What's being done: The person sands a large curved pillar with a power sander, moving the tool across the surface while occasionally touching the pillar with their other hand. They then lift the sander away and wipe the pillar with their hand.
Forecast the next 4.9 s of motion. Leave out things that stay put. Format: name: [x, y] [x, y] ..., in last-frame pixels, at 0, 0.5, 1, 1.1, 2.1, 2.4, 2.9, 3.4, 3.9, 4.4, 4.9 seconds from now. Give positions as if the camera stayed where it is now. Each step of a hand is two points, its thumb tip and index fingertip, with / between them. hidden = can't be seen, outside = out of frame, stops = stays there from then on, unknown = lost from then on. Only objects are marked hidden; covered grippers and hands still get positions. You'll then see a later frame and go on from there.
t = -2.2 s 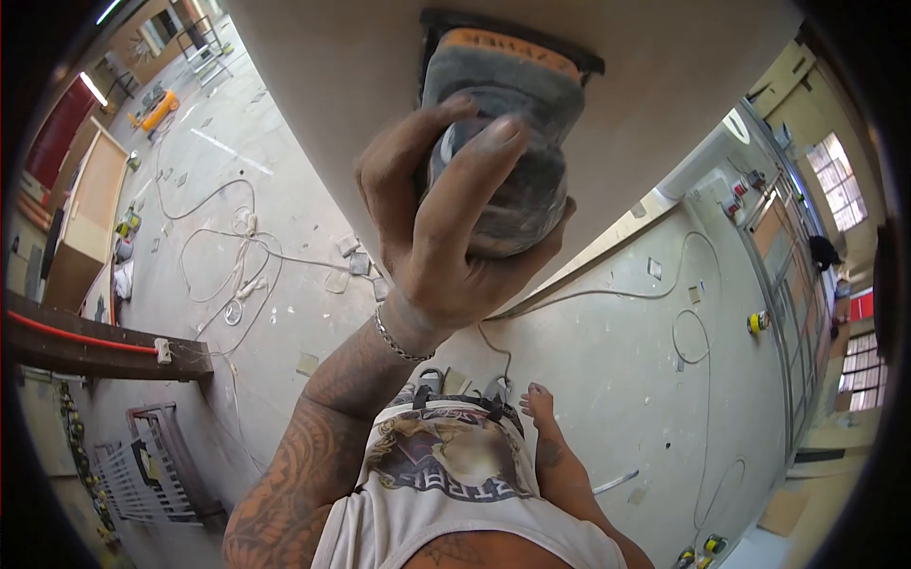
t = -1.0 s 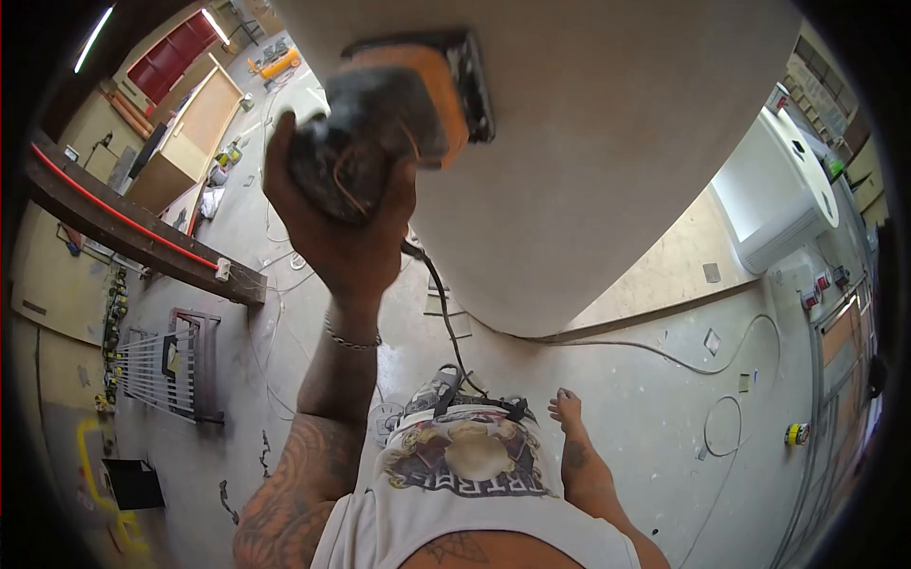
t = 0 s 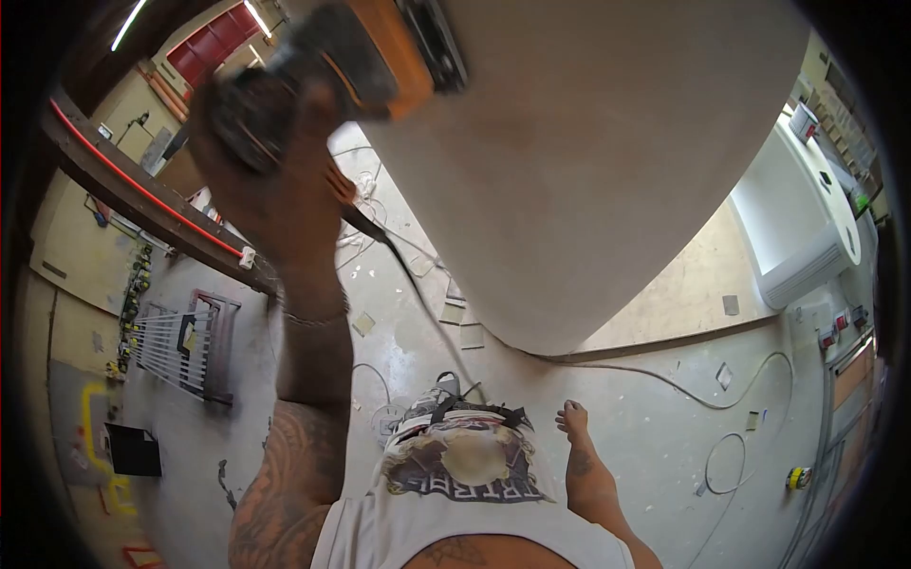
orange and grey power sander: [339, 71] [381, 125] [466, 248] [468, 248] [488, 232] [500, 161] [468, 210] [409, 124] [461, 210] [398, 119] [349, 74]
left hand: [336, 83]/[219, 74] [371, 151]/[264, 132] [475, 285]/[417, 265] [480, 288]/[419, 266] [464, 322]/[471, 276] [320, 287]/[368, 230] [102, 226]/[98, 245] [103, 239]/[108, 247] [147, 212]/[164, 215] [347, 280]/[358, 284] [356, 265]/[365, 268]
right hand: [565, 401]/[563, 401] [560, 424]/[558, 423] [579, 412]/[577, 410] [575, 398]/[573, 395] [485, 327]/[532, 265] [489, 296]/[579, 241] [412, 271]/[535, 286] [357, 181]/[452, 167] [430, 251]/[491, 271] [388, 172]/[402, 147] [359, 91]/[319, 19]

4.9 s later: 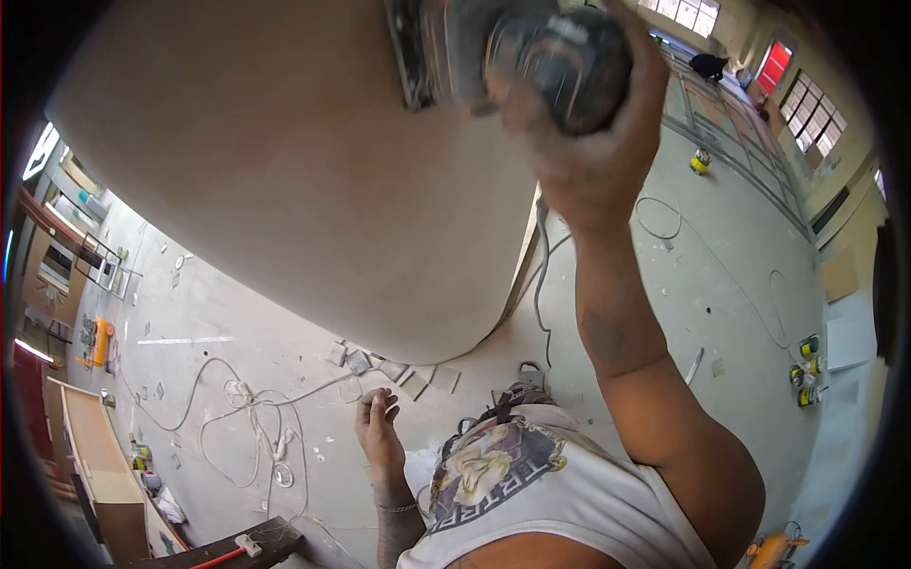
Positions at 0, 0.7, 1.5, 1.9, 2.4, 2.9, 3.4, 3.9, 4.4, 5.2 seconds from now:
orange and grey power sander: [498, 54] [473, 226] [466, 142] [456, 204] [455, 209] [466, 181] [463, 155] [467, 239] [526, 49] [556, 120]
left hand: [376, 398]/[382, 393] [374, 401]/[379, 396] [374, 412]/[378, 406] [360, 412]/[366, 407] [373, 411]/[377, 407] [372, 405]/[376, 400] [381, 399]/[385, 395] [376, 392]/[373, 387] [385, 250]/[372, 206] [442, 259]/[459, 219]
right hand: [497, 72]/[608, 1] [462, 274]/[515, 241] [468, 190]/[541, 128] [462, 249]/[518, 204] [456, 250]/[512, 210] [470, 228]/[534, 176] [467, 205]/[537, 141] [460, 280]/[511, 250] [513, 41]/outside [550, 162]/[610, 112]

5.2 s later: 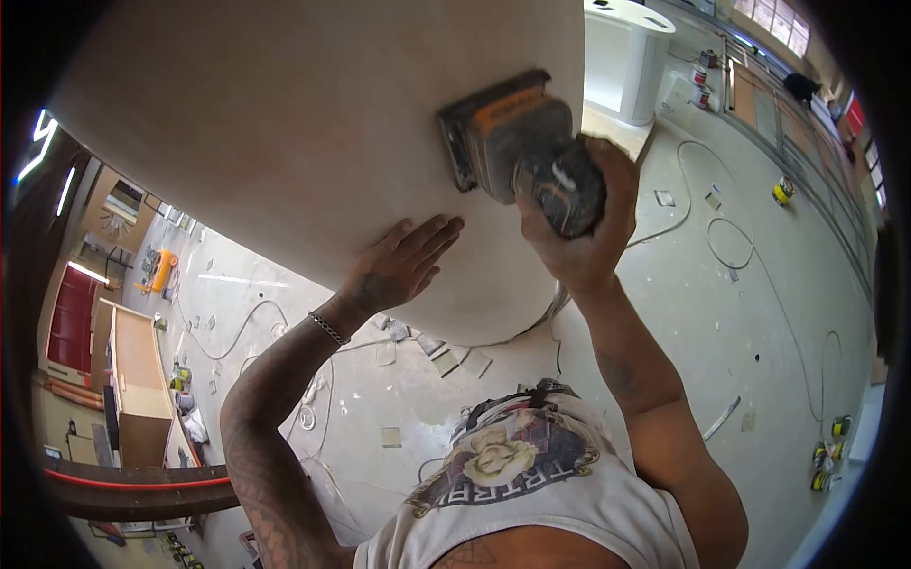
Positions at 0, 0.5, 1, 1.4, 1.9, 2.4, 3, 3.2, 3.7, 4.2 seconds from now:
orange and grey power sander: [521, 147] [517, 148] outside hidden hidden hidden outside [569, 22] outside hidden
left hand: [434, 268]/[453, 232] [333, 172]/[321, 110] [276, 88]/[237, 11] [277, 94]/[238, 21] [284, 98]/[239, 30] unknown

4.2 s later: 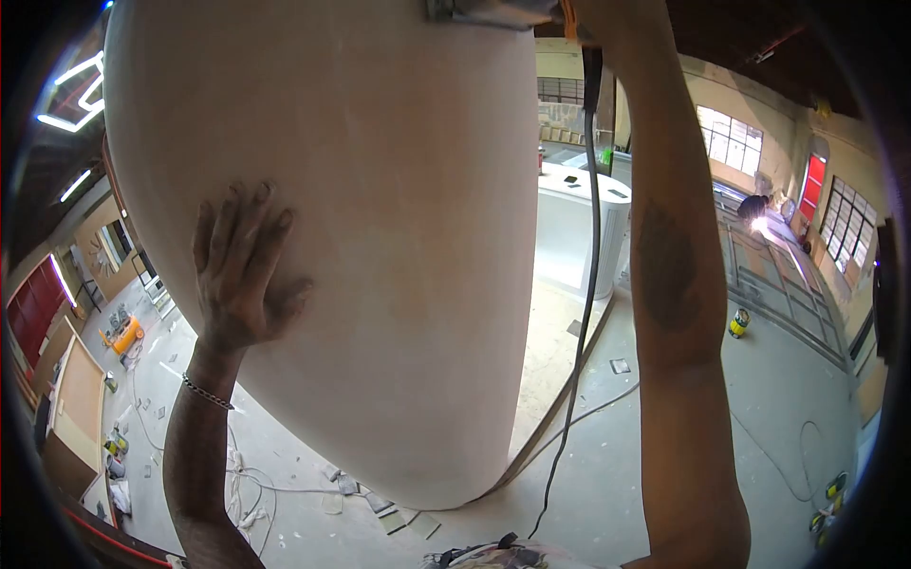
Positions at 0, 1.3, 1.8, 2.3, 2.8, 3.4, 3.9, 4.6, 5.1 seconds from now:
orange and grey power sander: [495, 11] [533, 132] [497, 34] [506, 270] [494, 225] [460, 1] [480, 189] [492, 307] [464, 32]
right hand: outside [548, 135]/[595, 82] outside [513, 309]/[565, 252] [505, 254]/[566, 184] outside [490, 210]/[555, 138] [498, 342]/[550, 293] outside

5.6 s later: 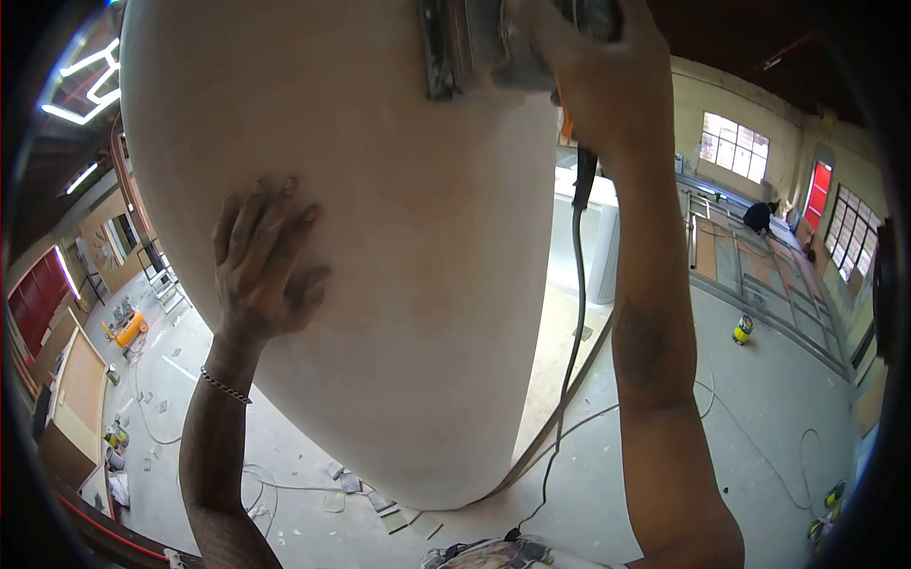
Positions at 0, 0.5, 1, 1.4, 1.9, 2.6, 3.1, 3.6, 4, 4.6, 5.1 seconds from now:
orange and grey power sander: [498, 43] [521, 227] [526, 158] [517, 45] [528, 45] [509, 21] [509, 31] [529, 218] [503, 74] [538, 265] [514, 356]
left hand: [306, 265]/[308, 211] [305, 258]/[304, 206] [305, 259]/[300, 206] [308, 260]/[303, 206] [303, 254]/[304, 201] [304, 256]/[302, 203] [303, 259]/[304, 204] [304, 255]/[303, 202] [306, 258]/[307, 205] [383, 146]/[415, 80] [478, 225]/[522, 180]
right hand: outside [521, 259]/[583, 192] [532, 176]/[591, 109] outside outside outside outside [523, 238]/[587, 174] [527, 70]/[571, 29] [528, 300]/[588, 246] [504, 395]/[548, 358]

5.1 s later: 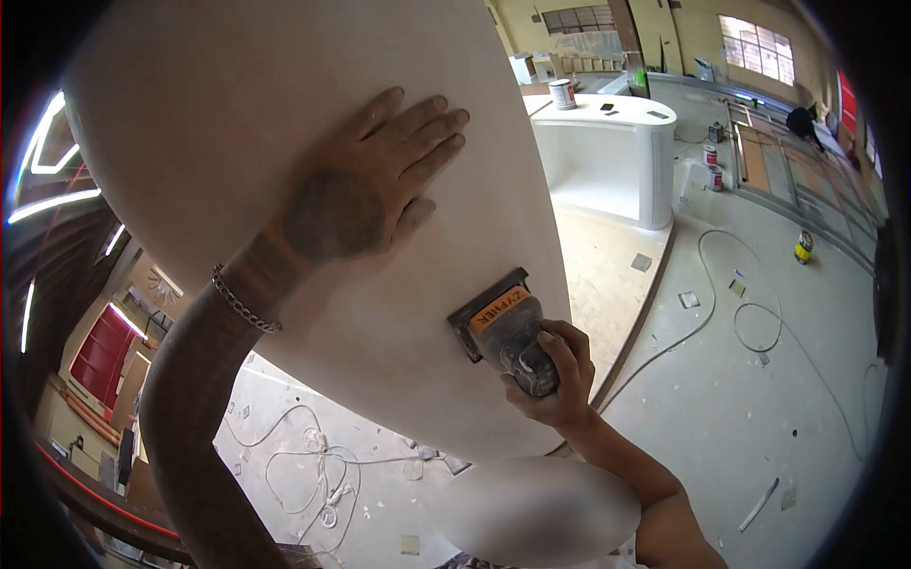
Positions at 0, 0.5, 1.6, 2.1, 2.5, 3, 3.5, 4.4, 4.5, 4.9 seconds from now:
orange and grey power sander: [507, 331] [452, 226] [268, 6] [276, 12] [351, 128] [287, 18] [313, 12] [328, 6] [369, 31] [343, 20]
left hand: [421, 203]/[455, 138] [296, 178]/[321, 96] [201, 214]/[178, 149] [200, 213]/[176, 154] unknown
right hand: [506, 372]/[540, 332] [463, 262]/[505, 176] unknown

